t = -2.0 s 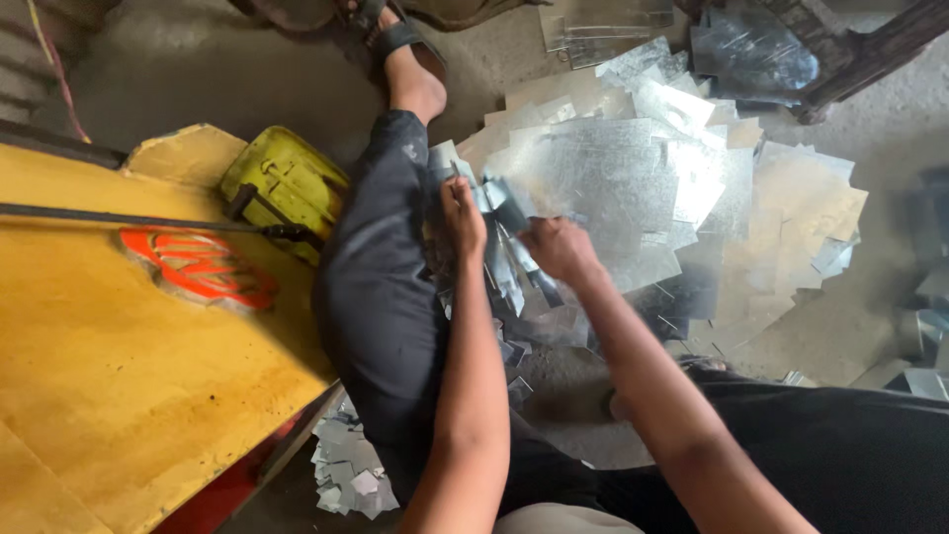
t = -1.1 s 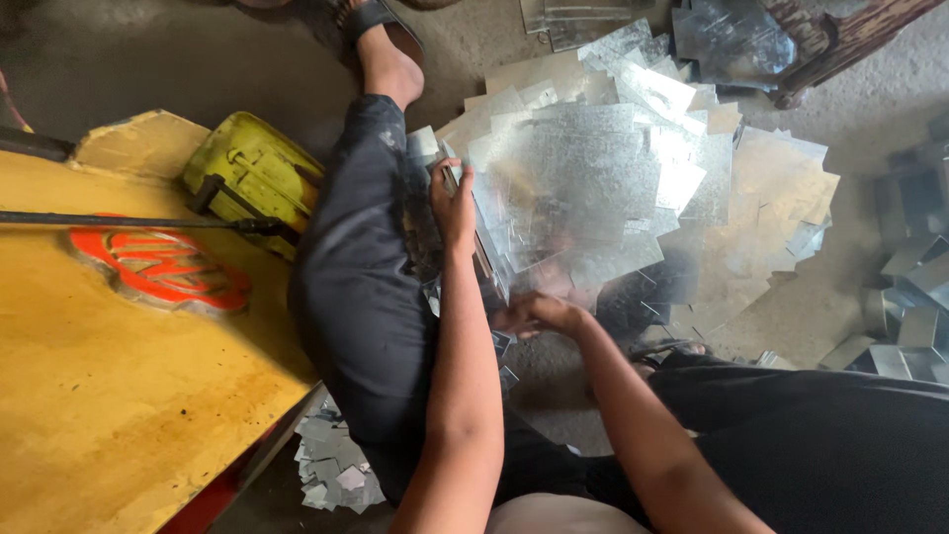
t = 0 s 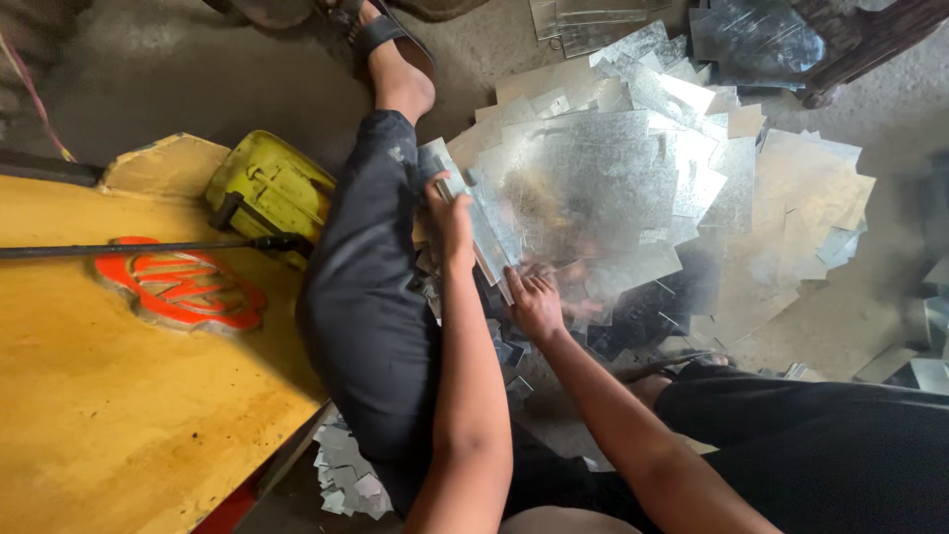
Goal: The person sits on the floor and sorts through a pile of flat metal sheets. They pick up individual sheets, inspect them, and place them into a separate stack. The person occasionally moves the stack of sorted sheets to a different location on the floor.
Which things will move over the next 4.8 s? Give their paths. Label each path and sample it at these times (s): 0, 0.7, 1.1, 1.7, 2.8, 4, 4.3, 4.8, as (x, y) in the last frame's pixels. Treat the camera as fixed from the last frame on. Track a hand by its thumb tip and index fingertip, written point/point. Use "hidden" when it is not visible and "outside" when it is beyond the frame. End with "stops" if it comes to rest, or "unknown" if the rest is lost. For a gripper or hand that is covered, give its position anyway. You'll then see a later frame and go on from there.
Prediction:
stack of notched metal sheets: (482, 230) (541, 190) (807, 206) (746, 464) (760, 493) hidden hidden hidden
left hand: (466, 200)/(450, 176) (458, 104)/(466, 146) (703, 99)/(659, 129) (726, 388)/(712, 360) (768, 440)/(775, 424) (451, 254)/(426, 232) (406, 236)/(365, 243) (416, 199)/(367, 198)
right hand: (511, 300)/(508, 262) (563, 253)/(575, 236) (866, 250)/(847, 243) (694, 496)/(685, 502) (662, 498)/(643, 512) (855, 281)/(837, 207) (542, 166)/(544, 134) (502, 230)/(501, 193)

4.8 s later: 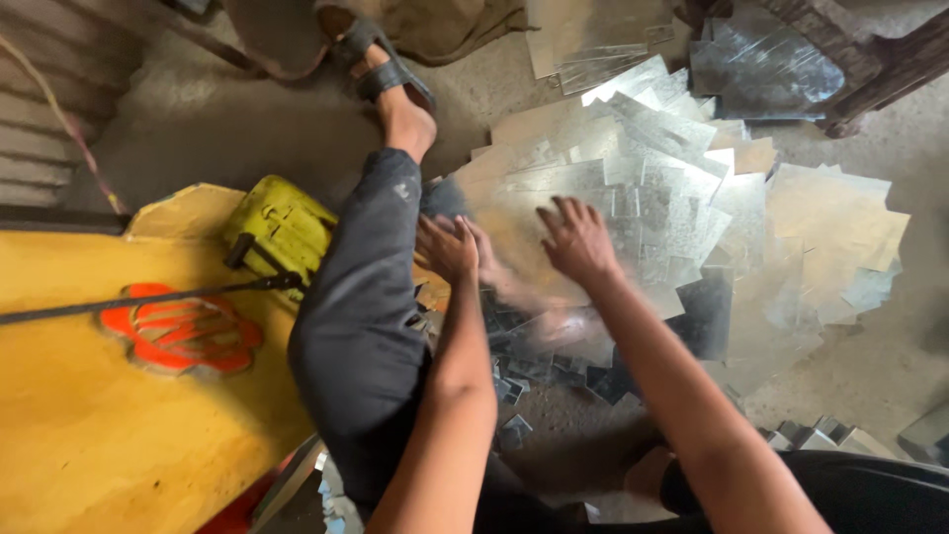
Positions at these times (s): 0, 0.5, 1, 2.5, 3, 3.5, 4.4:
stack of notched metal sheets: hidden hidden hidden (698, 256) (664, 224) (588, 247) (578, 275)
left hand: (464, 214)/(421, 214) (502, 184)/(464, 166) (528, 171)/(492, 152) (659, 294)/(645, 241) (667, 236)/(651, 184) (584, 234)/(571, 198) (558, 212)/(562, 180)
right hand: (542, 240)/(540, 206) (529, 323)/(525, 267) (547, 312)/(542, 262) (737, 265)/(797, 251) (671, 244)/(691, 249) (602, 258)/(615, 258) (608, 266)/(617, 271)

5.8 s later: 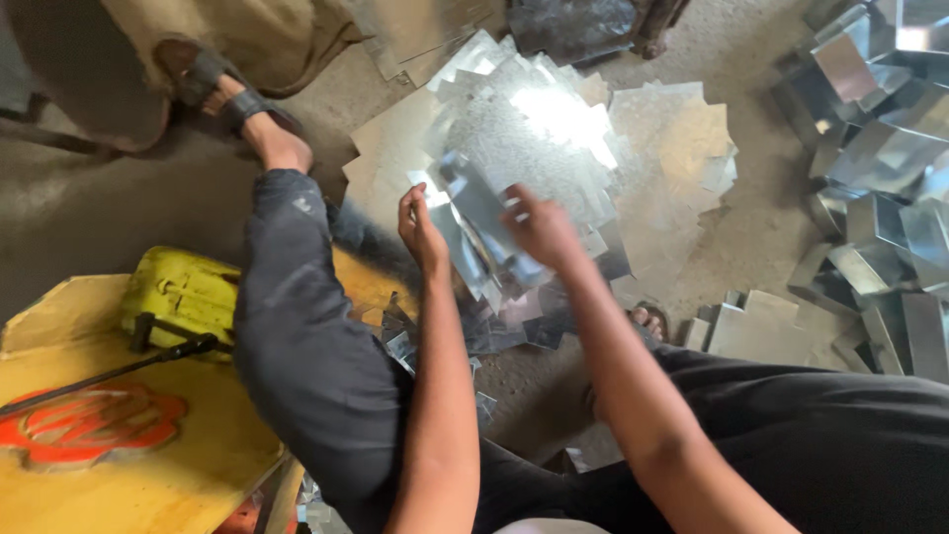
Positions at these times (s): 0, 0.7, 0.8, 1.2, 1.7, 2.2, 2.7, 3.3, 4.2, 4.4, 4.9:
notched metal sheet: hidden (546, 207) (544, 207) (546, 210) (564, 188) hidden hidden hidden hidden hidden hidden
notched metal sheet: hidden hidden hidden hidden hidden hidden hidden hidden hidden (533, 203) (583, 202)
left hand: (415, 194)/(422, 185) (419, 195)/(425, 197) (415, 196)/(423, 193) (424, 202)/(425, 197) (410, 199)/(418, 192) (433, 207)/(420, 194) (423, 209)/(419, 198) (432, 207)/(420, 196) (424, 194)/(402, 179) (424, 197)/(418, 194) (418, 198)/(418, 197)
right hand: (507, 219)/(507, 197) (574, 199)/(629, 154) (583, 199)/(620, 171) (577, 214)/(629, 166) (596, 191)/(605, 176) (491, 192)/(522, 146) (579, 194)/(631, 140) (505, 205)/(541, 148) (475, 217)/(475, 204) (512, 221)/(557, 151) (618, 194)/(643, 193)

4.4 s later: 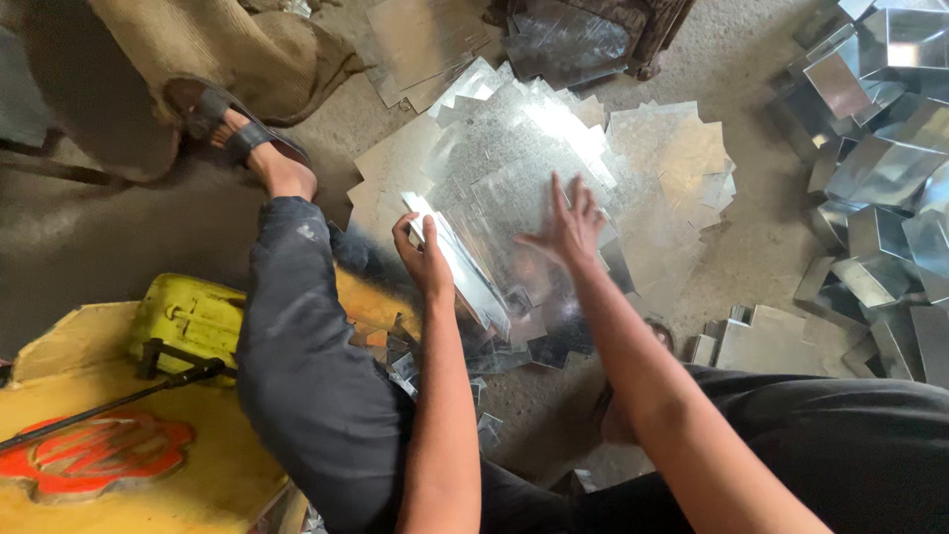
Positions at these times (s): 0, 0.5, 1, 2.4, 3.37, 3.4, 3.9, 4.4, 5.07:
notched metal sheet: (534, 223) (584, 218) (474, 271) hidden hidden hidden hidden hidden hidden
notched metal sheet: hidden hidden hidden (529, 209) (591, 171) (590, 169) hidden hidden hidden
left hand: (425, 222)/(420, 218) (419, 223)/(420, 221) (419, 223)/(403, 208) (425, 224)/(412, 221) (433, 223)/(424, 218) (432, 222)/(425, 217) (415, 223)/(390, 211) (407, 231)/(413, 221) (386, 240)/(384, 214)
right hand: (513, 241)/(555, 170) (618, 210)/(643, 207) (472, 246)/(475, 231) (581, 215)/(624, 165) (612, 176)/(641, 150) (609, 172)/(633, 151) (476, 232)/(478, 232) (586, 195)/(628, 132) (439, 278)/(443, 246)

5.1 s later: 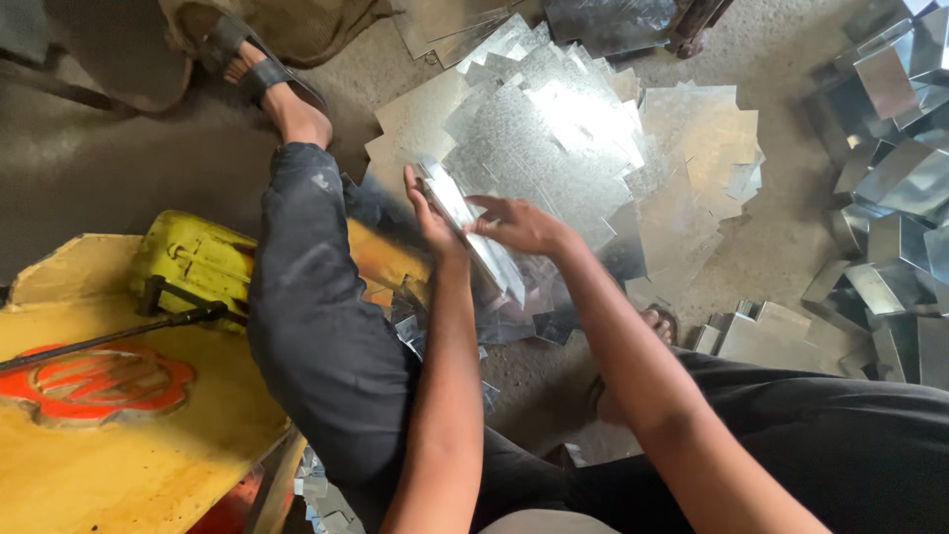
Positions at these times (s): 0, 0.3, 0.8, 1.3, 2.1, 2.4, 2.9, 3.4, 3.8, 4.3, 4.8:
stack of notched metal sheets: (474, 234) (471, 200) (489, 228) (478, 227) (478, 223) (626, 201) (787, 356) (748, 391) (763, 380) (727, 365) (728, 341)
left hand: (415, 193)/(415, 167) (424, 149)/(420, 121) (434, 143)/(445, 163) (431, 147)/(451, 158) (403, 169)/(396, 171) (514, 120)/(524, 134) (765, 292)/(768, 265) (762, 343)/(773, 331) (788, 330)/(821, 298) (749, 319)/(744, 309) (785, 326)/(825, 296)
right hand: (466, 237)/(471, 207) (495, 246)/(488, 195) (563, 289)/(545, 287) (521, 318)/(505, 319) (525, 284)/(530, 281) (697, 259)/(696, 267) (776, 412)/(763, 401) (697, 433)/(685, 434) (683, 442)/(665, 460) (707, 402)/(683, 395) (796, 390)/(768, 373)

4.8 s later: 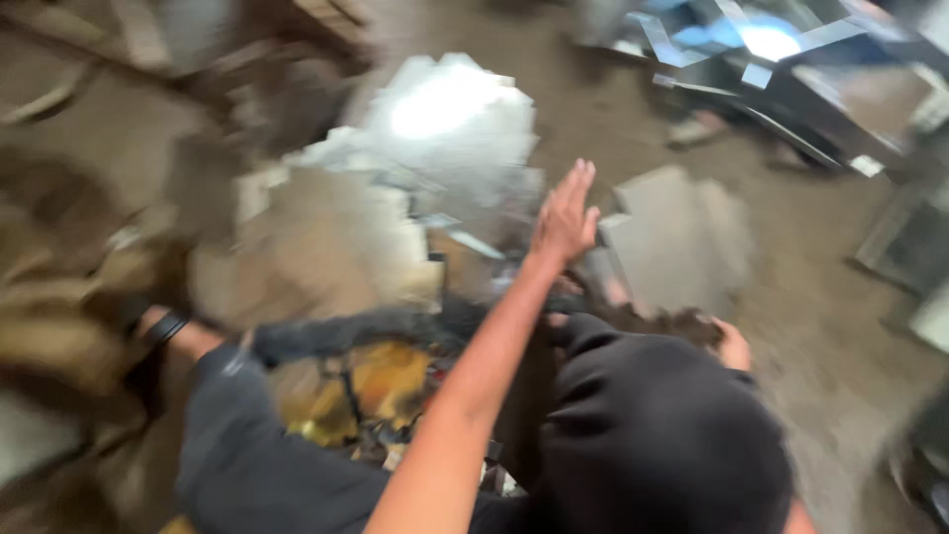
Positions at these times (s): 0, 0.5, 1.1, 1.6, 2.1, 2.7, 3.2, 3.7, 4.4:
notched metal sheet: hidden hidden hidden hidden hidden hidden (312, 387) (272, 385) (241, 367)
left hand: (594, 213)/(587, 166) (313, 385)/(286, 383) (343, 316)/(308, 315) (298, 340)/(278, 362) (313, 381)/(300, 386) (289, 371)/(256, 379) (277, 388)/(273, 385) (276, 365)/(281, 362) (266, 381)/(266, 378)
right hand: (644, 262)/(630, 255) (330, 450)/(288, 370) (201, 420)/(185, 383) (306, 262)/(301, 239) (336, 282)/(334, 273) (332, 295)/(312, 277) (287, 253)/(309, 266) (284, 222)/(265, 267) (315, 218)/(326, 204)

